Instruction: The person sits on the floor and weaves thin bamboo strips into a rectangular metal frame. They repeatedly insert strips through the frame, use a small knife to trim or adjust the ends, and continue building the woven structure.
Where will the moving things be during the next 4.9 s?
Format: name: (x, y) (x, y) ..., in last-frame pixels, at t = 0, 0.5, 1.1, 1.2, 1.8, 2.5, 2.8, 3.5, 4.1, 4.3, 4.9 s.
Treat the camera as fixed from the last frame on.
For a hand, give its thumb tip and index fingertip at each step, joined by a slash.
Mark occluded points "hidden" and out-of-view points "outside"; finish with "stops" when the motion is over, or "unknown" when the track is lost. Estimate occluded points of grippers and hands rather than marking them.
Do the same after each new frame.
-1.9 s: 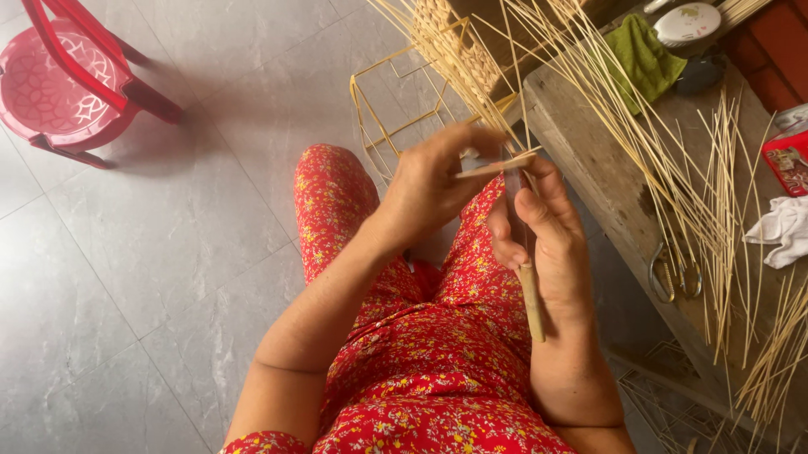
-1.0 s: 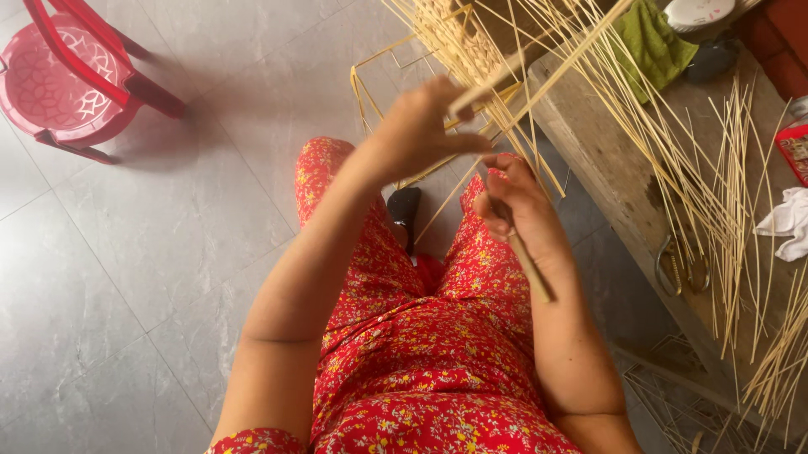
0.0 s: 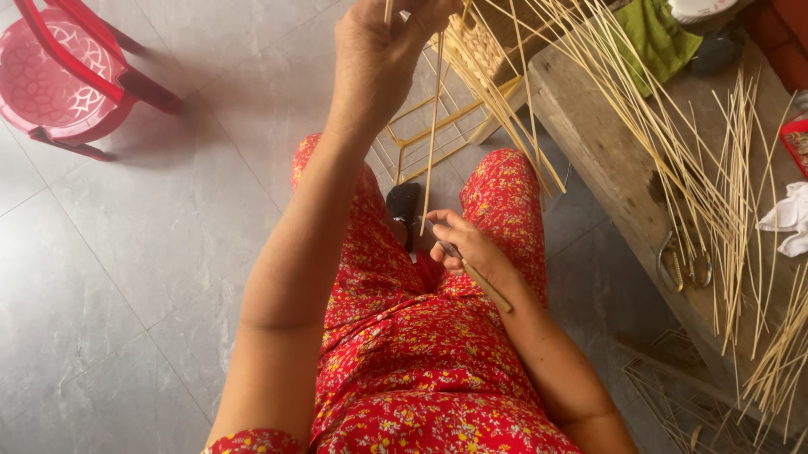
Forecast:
small knife with wooden handle: (466, 266) (484, 256) (520, 210) (523, 210) (542, 209) (563, 208) (532, 253) (532, 265) (533, 260) (531, 257) (532, 254)
thin bamboo strip: (436, 107) (430, 101) (478, 140) (484, 146) (589, 133) hidden hidden hidden hidden hidden hidden
thin bamboo strip: (389, 13) (382, 6) outside (373, 2) (396, 34) (494, 123) (518, 143) (522, 149) (519, 155) (516, 150) (528, 142)
left hand: (440, 5)/outside outside outside (434, 5)/(433, 1) (430, 53)/(423, 31) (477, 152)/(491, 120) (492, 179)/(508, 138) (498, 185)/(513, 148) (498, 179)/(506, 153) (491, 177)/(496, 152) (500, 174)/(502, 125)
right hand: (437, 225)/(427, 218) (477, 205)/(463, 205) (489, 171)/(483, 168) (494, 170)/(488, 169) (593, 135)/(585, 136) (584, 147)/(556, 118) (557, 185)/(535, 141) (549, 195)/(530, 154) (542, 187)/(525, 153) (537, 178)/(519, 150) (528, 176)/(506, 157)

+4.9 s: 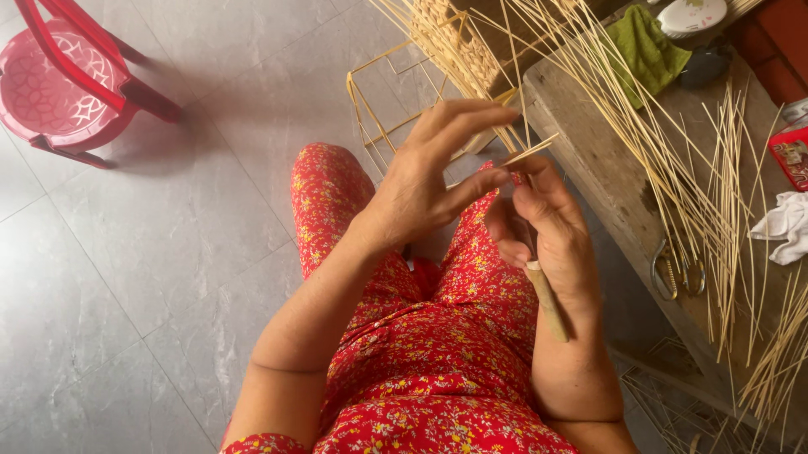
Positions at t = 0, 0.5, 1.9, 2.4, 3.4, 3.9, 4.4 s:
small knife with wooden handle: (532, 260) (474, 269) (511, 235) (516, 230) (512, 232) (497, 244) (464, 268)
thin bamboo strip: (526, 153) (485, 139) (513, 127) (498, 121) (489, 135) (480, 131) (446, 121)
left hand: (501, 183)/(502, 136) (522, 107)/(540, 96) (463, 162)/(467, 138) (474, 179)/(476, 171) (471, 163)/(472, 140) (480, 139)/(481, 138) (458, 68)/(465, 63)
right hand: (527, 185)/(506, 167) (443, 216)/(431, 206) (490, 178)/(478, 171) (500, 170)/(482, 162) (497, 171)/(481, 159) (466, 183)/(449, 177) (427, 226)/(417, 225)

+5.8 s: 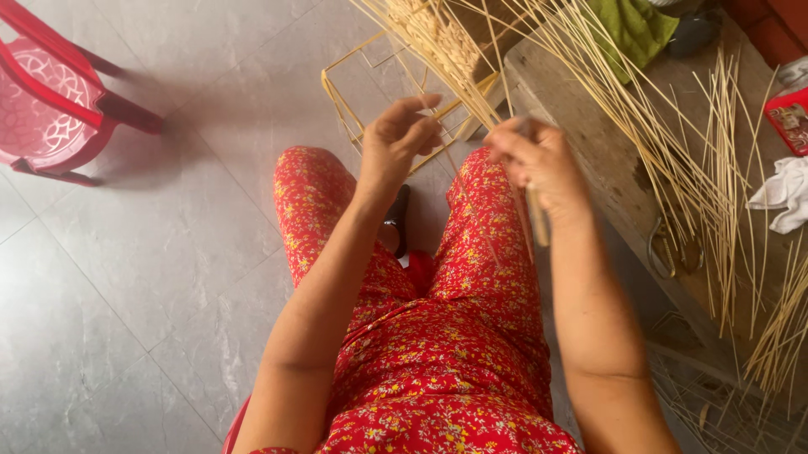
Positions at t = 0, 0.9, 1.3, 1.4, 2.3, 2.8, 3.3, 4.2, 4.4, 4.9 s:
small knife with wooden handle: (533, 195) (514, 241) (546, 240) (544, 240) hidden hidden hidden hidden hidden hidden
thin bamboo strip: (427, 111) (429, 145) (400, 127) (454, 153) (569, 146) (524, 125) (507, 139) (457, 89) (513, 141) (628, 76)
left hand: (428, 117)/(433, 99) (412, 118)/(409, 102) (320, 89)/(309, 72) (305, 95)/(284, 73) (421, 127)/(425, 107) (484, 183)/(505, 160) (420, 146)/(433, 136) (455, 97)/(460, 99) (445, 101)/(447, 82) (408, 152)/(412, 144)
right hand: (501, 137)/(503, 137) (477, 216)/(473, 218) (509, 212)/(505, 214) (507, 210)/(501, 211) (597, 196)/(589, 190) (539, 194)/(534, 184) (560, 193)/(552, 191) (463, 187)/(457, 180) (513, 138)/(504, 141) (629, 91)/(643, 85)

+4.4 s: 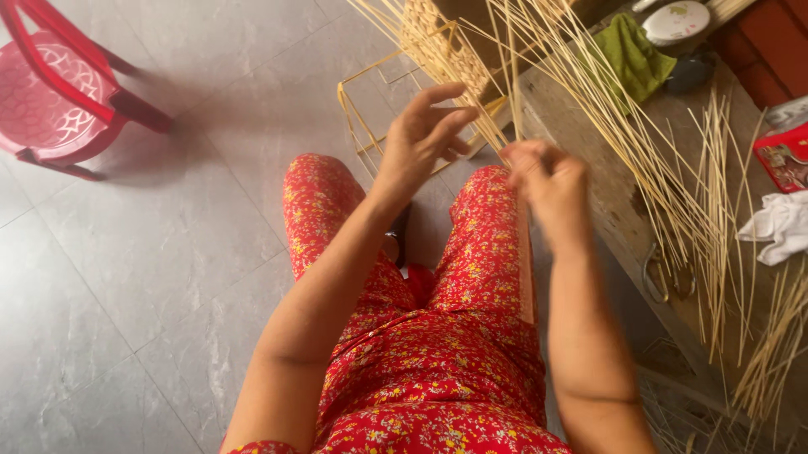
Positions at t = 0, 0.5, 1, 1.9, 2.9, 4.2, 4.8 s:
small knife with wooden handle: hidden hidden (549, 168) (589, 162) (659, 185) (469, 194) (508, 245)
thin bamboo strip: (519, 158) (628, 102) hidden hidden hidden hidden hidden
thin bamboo strip: (511, 95) (511, 95) (509, 53) (595, 111) (697, 197) (449, 236) (417, 185)
left hand: (457, 116)/(459, 99) (415, 163)/(419, 156) (413, 178)/(416, 171) (413, 185)/(414, 178) (410, 185)/(413, 180) (507, 251)/(525, 235) (480, 196)/(489, 177)
right hand: (520, 155)/(510, 157) (629, 117)/(642, 112) (516, 137)/(526, 143) (586, 117)/(573, 111) (679, 159)/(663, 159) (452, 210)/(442, 205) (540, 214)/(509, 159)

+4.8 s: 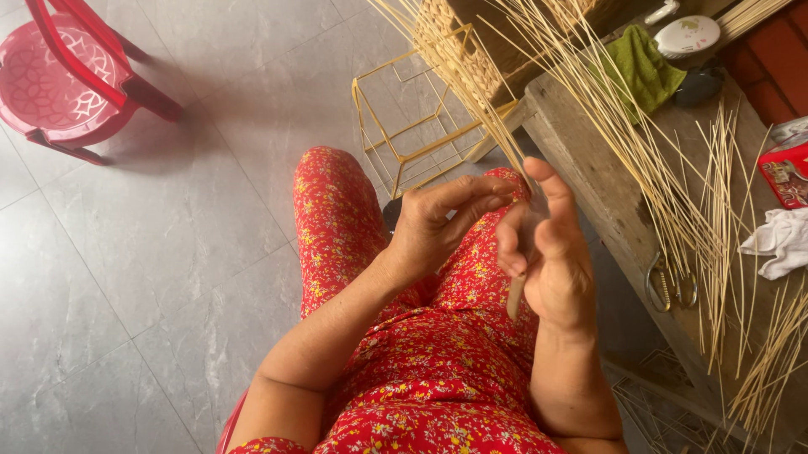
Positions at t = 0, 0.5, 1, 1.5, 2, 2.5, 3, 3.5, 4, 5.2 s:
small knife with wooden handle: (524, 252) (522, 282) (519, 283) (517, 278) (521, 278) (500, 269) (491, 265) (473, 262) (496, 248) (495, 232)
thin bamboo strip: (515, 189) (507, 189) (505, 187) (501, 188) (511, 186) (526, 152) (526, 142) (450, 165) (480, 154) (450, 145)
left hand: (496, 203)/(507, 184) (499, 208)/(504, 187) (494, 204)/(500, 183) (498, 207)/(505, 182) (498, 200)/(503, 175) (526, 168)/(525, 152) (529, 156)/(524, 143) (517, 88)/(503, 36) (483, 155)/(486, 151) (428, 64)/(438, 58)
right hand: (560, 223)/(528, 167) (529, 228)/(512, 191) (524, 224)/(512, 189) (522, 220)/(511, 186) (522, 212)/(505, 185) (485, 204)/(472, 175) (475, 203)/(472, 166) (452, 220)/(444, 212) (475, 198)/(465, 190) (467, 196)/(456, 192)

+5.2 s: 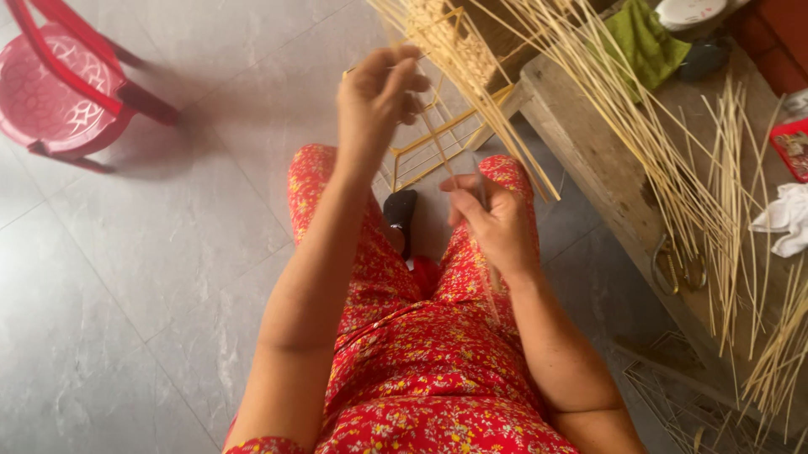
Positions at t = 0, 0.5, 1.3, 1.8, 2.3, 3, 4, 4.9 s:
small knife with wooden handle: (487, 227) (508, 229) (550, 232) (473, 210) (504, 268) (505, 274) stops
thin bamboo strip: (436, 141) (363, 118) (444, 165) (461, 167) (485, 169) (486, 179) stops
left hand: (407, 60)/(417, 52) (333, 60)/(334, 43) (390, 139)/(395, 152) (470, 186)/(473, 163) (473, 188)/(476, 169) (477, 196)/(483, 174) (478, 194)/(482, 167) (472, 195)/(475, 180)
right hand: (456, 192)/(445, 188) (650, 139)/(646, 139) (531, 205)/(520, 201) (448, 205)/(445, 204) (521, 216)/(498, 168) (513, 210)/(494, 173) (512, 203)/(493, 174) (508, 199)/(488, 180)

